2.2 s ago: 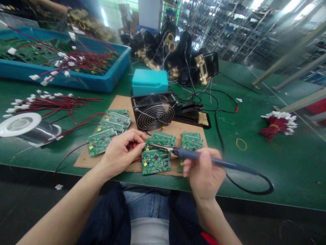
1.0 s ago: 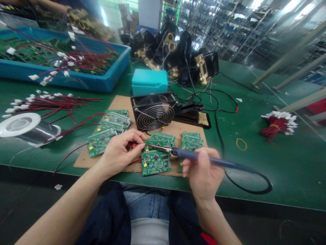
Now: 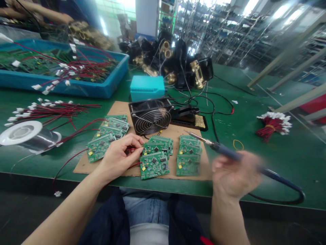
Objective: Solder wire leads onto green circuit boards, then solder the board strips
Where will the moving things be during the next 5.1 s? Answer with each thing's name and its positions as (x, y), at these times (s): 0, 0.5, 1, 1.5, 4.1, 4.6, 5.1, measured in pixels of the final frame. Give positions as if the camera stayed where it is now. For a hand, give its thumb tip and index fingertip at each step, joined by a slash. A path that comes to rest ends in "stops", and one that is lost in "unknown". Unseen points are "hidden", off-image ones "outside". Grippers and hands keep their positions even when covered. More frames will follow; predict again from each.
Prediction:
blue soldering iron: (230, 154) (239, 153) (238, 155) (238, 154) (233, 152) (235, 153) (236, 154)
green circuit board: (154, 165) (155, 163) (154, 165) (155, 158) (105, 140) stops
red-black wire lead with white plug: (133, 166) (99, 174) (106, 167) (105, 167) (64, 144) stops
red-black wire lead with white plug: hidden hidden hidden hidden hidden (144, 177) (155, 165)
left hand: (142, 147)/(141, 152) (153, 164)/(153, 150) (151, 170)/(159, 154) (149, 162)/(161, 148) unknown
right hand: (249, 152)/(238, 156) (259, 150)/(244, 155) (259, 151)/(244, 156) (257, 151)/(244, 156) (247, 149)/(240, 156) (252, 149)/(239, 154) (255, 149)/(240, 155)

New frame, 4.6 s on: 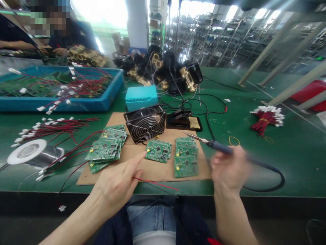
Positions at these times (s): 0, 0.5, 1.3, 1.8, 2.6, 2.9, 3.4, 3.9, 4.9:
blue soldering iron: (225, 148) (226, 149) (225, 149) (225, 149) (205, 164) (197, 167) (193, 166) (191, 165) (189, 165)
green circuit board: (158, 151) (160, 156) (159, 161) stops
red-black wire lead with white plug: (143, 181) (154, 169) (132, 174) (120, 173) (122, 168) (122, 169) (123, 167) stops
left hand: (136, 168)/(144, 151) (146, 163)/(153, 146) (132, 173)/(131, 177) (137, 170)/(140, 161) (139, 157)/(141, 158) (139, 156)/(141, 163) (143, 156)/(141, 158) (146, 157)/(144, 161) (146, 157)/(144, 162)
right hand: (238, 142)/(230, 149) (241, 143)/(231, 150) (239, 143)/(230, 150) (238, 143)/(231, 150) (219, 157)/(212, 163) (208, 161)/(203, 166) (203, 161)/(198, 164) (201, 160)/(196, 163) (196, 159)/(193, 163)

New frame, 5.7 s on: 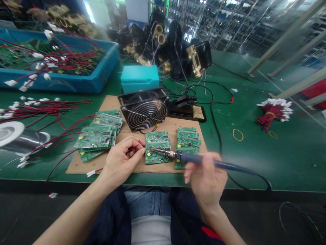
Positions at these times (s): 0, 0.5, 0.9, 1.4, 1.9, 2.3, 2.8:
left hand: (145, 148)/(142, 152) (142, 146)/(141, 146) (140, 144)/(146, 142) (144, 147)/(144, 151) (145, 149)/(144, 154) stops

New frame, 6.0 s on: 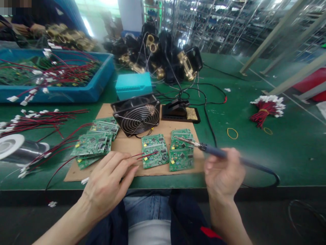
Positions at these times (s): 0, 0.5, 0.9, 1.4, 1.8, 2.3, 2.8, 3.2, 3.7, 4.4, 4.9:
blue soldering iron: (219, 152) (219, 152) (218, 152) (218, 152) (218, 152) (217, 152) (215, 147) (194, 137) (184, 137) stops
red-black wire lead with white plug: (125, 161) (126, 159) (121, 153) (122, 153) (123, 151) (128, 148) (129, 146) stops
left hand: (134, 163)/(138, 162) (147, 151)/(147, 153) (135, 142)/(133, 149) (136, 147)/(136, 148) (137, 144)/(137, 145) (145, 143)/(141, 147) (144, 141)/(142, 146) (145, 143)/(141, 148) stops
right hand: (233, 145)/(223, 151) (233, 146)/(223, 152) (233, 146)/(223, 152) (231, 145)/(223, 151) (232, 146)/(223, 152) (232, 145)/(222, 151) (229, 139)/(221, 147) (205, 125)/(198, 135) (188, 125)/(188, 135) stops

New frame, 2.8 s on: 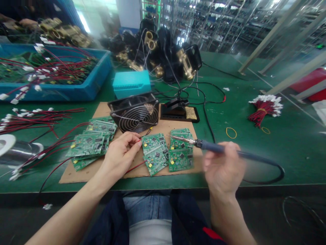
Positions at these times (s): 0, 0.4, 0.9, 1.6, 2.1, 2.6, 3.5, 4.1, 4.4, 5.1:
blue soldering iron: (215, 148) (194, 137) (183, 137) (181, 137) (182, 138) (185, 137) (188, 137) (185, 138) stops
right hand: (229, 139)/(221, 147) (205, 125)/(197, 135) (187, 125)/(187, 135) (185, 125)/(185, 135) (185, 125)/(186, 135) (190, 124)/(190, 134) (192, 124)/(192, 134) (189, 127)/(190, 136) (187, 127)/(188, 135) (188, 127)/(187, 136)

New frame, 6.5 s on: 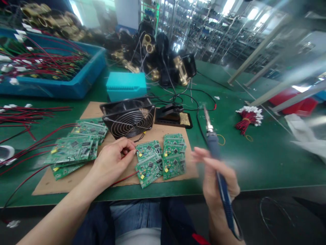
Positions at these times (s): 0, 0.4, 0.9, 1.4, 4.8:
blue soldering iron: (215, 151) (186, 152) (188, 155) (187, 143) hidden
green circuit board: (149, 171) (149, 170) (134, 166) (135, 169) (135, 169)
green circuit board: (148, 150) (150, 150) (134, 148) (130, 150) (130, 150)
red-black wire lead with white plug: (118, 182) (96, 188) (61, 199) hidden (85, 182)
red-black wire lead with white plug: (122, 153) (108, 177) (104, 170) (100, 164) (100, 164)
left hand: (135, 149)/(134, 154) (156, 181)/(158, 156) (132, 175)/(138, 153) (162, 141)/(172, 138) unknown
right hand: (203, 162)/(205, 159) (168, 178)/(175, 159) (171, 176)/(178, 165) (166, 167)/(175, 150) unknown

